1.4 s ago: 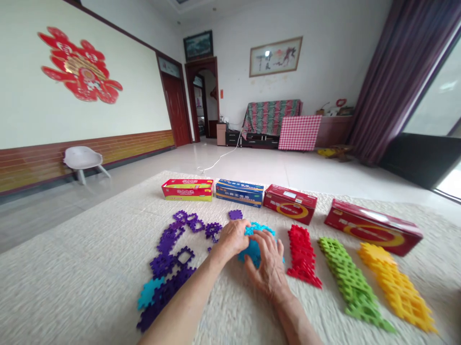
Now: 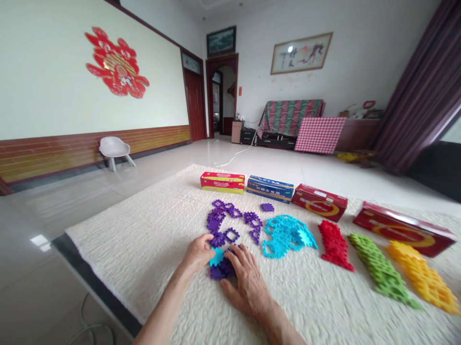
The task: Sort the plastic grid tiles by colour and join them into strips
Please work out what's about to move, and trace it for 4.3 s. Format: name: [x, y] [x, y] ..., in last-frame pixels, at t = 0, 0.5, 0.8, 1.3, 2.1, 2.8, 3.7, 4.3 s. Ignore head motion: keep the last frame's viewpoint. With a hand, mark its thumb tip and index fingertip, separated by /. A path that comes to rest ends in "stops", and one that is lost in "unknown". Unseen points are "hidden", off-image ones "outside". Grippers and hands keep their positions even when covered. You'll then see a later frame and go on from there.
solid light blue tile: [217, 257] [229, 240] [271, 230] [292, 236] stops
solid purple square tile: [267, 207] [267, 207] [267, 207] [267, 207] [267, 207] [267, 207] [273, 208] [259, 201]
bunch of purple tiles: [222, 269] [222, 269] [222, 269] [227, 266] [235, 260] [229, 230] hidden hidden
left hand: [214, 253]/[214, 238] [225, 233]/[223, 223] [266, 226]/[265, 217] [271, 225]/[271, 220] [236, 279]/[243, 253] [223, 237]/[228, 226] [271, 213]/[273, 213] [290, 220]/[290, 220]
right hand: [228, 282]/[224, 255] [232, 283]/[226, 257] [226, 285]/[225, 254] [227, 283]/[226, 254] [252, 268]/[244, 244] [253, 234]/[247, 225] [316, 230]/[307, 220] [294, 232]/[294, 220]

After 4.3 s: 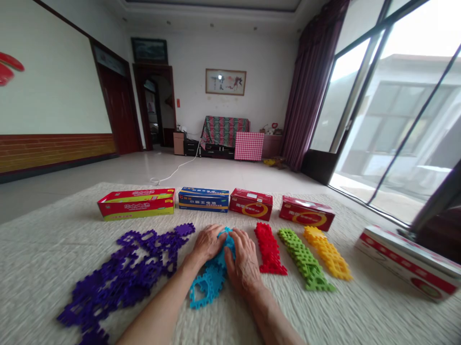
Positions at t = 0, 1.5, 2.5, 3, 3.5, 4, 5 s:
light blue square frame tile: hidden hidden [221, 235] [229, 229] stops
left hand: [226, 233]/[228, 233] [216, 219]/[223, 224] [214, 219]/[217, 220] [214, 220]/[218, 220] [214, 220]/[217, 220] [215, 223]/[219, 221] [216, 223]/[222, 223]
right hand: [230, 249]/[229, 234] [225, 240]/[220, 238] [232, 236]/[223, 230] [233, 226]/[225, 223] [234, 237]/[229, 234] [242, 237]/[239, 242] [234, 241]/[231, 231]

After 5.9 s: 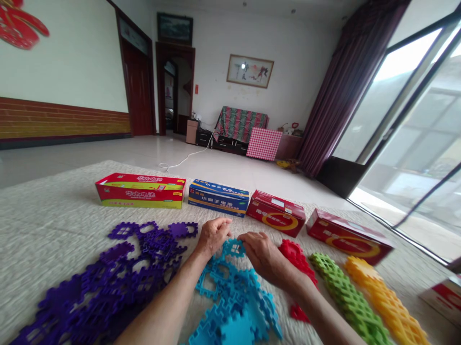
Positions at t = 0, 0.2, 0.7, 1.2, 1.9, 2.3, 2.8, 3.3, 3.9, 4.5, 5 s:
light blue square frame tile: [233, 248] [234, 251] [237, 252] [257, 237] [253, 248] [251, 251] [251, 251] [251, 251] [251, 251] hidden hidden
light blue square frame tile: hidden hidden hidden [220, 257] [220, 257] [220, 257] [232, 250] [234, 252] [263, 240] [255, 248] [256, 245]
left hand: [227, 225]/[232, 222] [228, 226]/[233, 222] [228, 226]/[233, 223] [228, 227]/[233, 223] [228, 223]/[231, 221] [226, 221]/[228, 218] [224, 218]/[225, 215] [224, 220]/[226, 217] [225, 227]/[231, 222] stops
right hand: [246, 245]/[235, 248] [244, 246]/[235, 239] [248, 267]/[233, 236] [259, 246]/[252, 226] [257, 259]/[247, 238] [239, 258]/[229, 245] [235, 247]/[230, 232] [241, 262]/[229, 251] [266, 246]/[256, 233] [259, 257]/[249, 239] [281, 306]/[259, 273]

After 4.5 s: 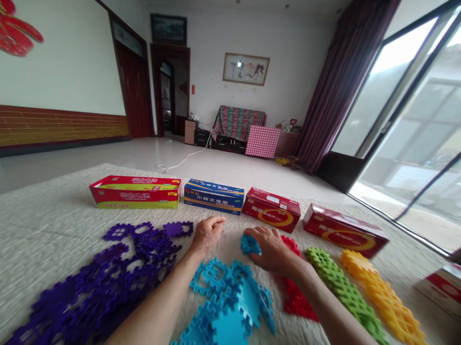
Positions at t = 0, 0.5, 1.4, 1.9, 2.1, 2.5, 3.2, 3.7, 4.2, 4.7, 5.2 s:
light blue square frame tile: hidden hidden hidden [239, 275] [240, 274] [240, 279] [251, 240] [248, 240] [248, 240] [248, 240] hidden
light blue square frame tile: hidden hidden hidden hidden hidden hidden [217, 270] [217, 270] [223, 261] [225, 267] [249, 237]
right hand: [254, 254]/[244, 236] [273, 300]/[252, 269] [246, 275]/[240, 265] [238, 287]/[237, 264] [240, 288]/[239, 273] [240, 301]/[237, 265] [256, 249]/[249, 232] [224, 280]/[218, 261] [227, 257]/[222, 257] [231, 281]/[222, 263] [253, 243]/[245, 229]

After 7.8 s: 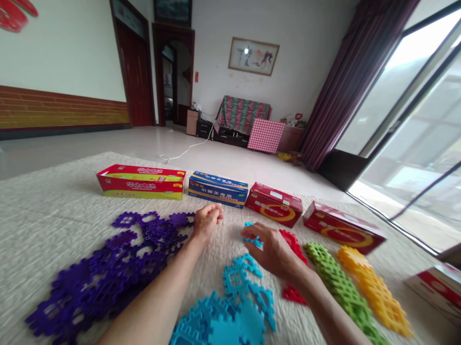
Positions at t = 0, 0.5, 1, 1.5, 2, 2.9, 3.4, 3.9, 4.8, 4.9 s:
light blue grid tile: [235, 280] [234, 280] [228, 268] [248, 234] [253, 231] stops
bunch of light blue tiles: hidden hidden hidden [225, 320] [225, 320] [215, 337] [237, 313] [247, 312] [241, 305] [241, 305]
left hand: [220, 211]/[221, 207] [221, 212]/[224, 209] [221, 213]/[224, 209] [222, 213]/[224, 210] [222, 213]/[225, 210] [224, 281]/[228, 261] [229, 339]/[239, 285] [250, 259]/[252, 246] [219, 224]/[227, 228] [219, 224]/[226, 227]
right hand: [252, 245]/[242, 238] [246, 294]/[226, 283] [235, 275]/[226, 255] [250, 247]/[243, 234] [258, 240]/[253, 226] [251, 332]/[249, 299] [250, 338]/[248, 306] [260, 318]/[260, 285] [249, 265]/[242, 264] [248, 262]/[242, 261]

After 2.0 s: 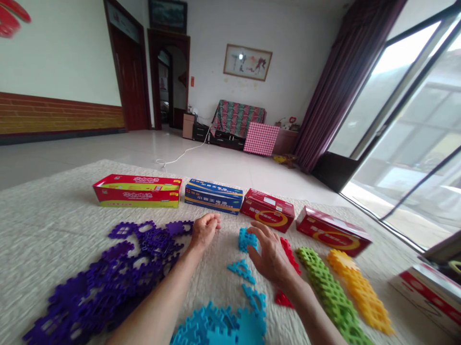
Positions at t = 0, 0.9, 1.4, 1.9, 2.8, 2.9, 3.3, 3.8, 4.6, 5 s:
bunch of light blue tiles: [220, 326] [211, 344] [231, 319] [240, 318] [235, 311] stops
light blue square frame tile: hidden hidden hidden hidden [218, 271] [218, 271] [218, 264] [218, 261] [247, 232] [249, 236]
left hand: [217, 220]/[220, 216] [218, 289]/[223, 269] outside/[234, 292] [244, 266]/[246, 253] [214, 233]/[222, 235] [214, 232]/[222, 234] [207, 229]/[216, 231] [197, 229]/[203, 226] [203, 230]/[206, 227] [204, 230]/[206, 227]
right hand: [252, 246]/[247, 233] [244, 337]/[243, 305] [243, 343]/[241, 312] [253, 323]/[253, 291] [243, 272]/[237, 271] [242, 269]/[236, 268] [230, 262]/[224, 252] [231, 266]/[222, 262] [253, 244]/[244, 233] [260, 244]/[250, 229]

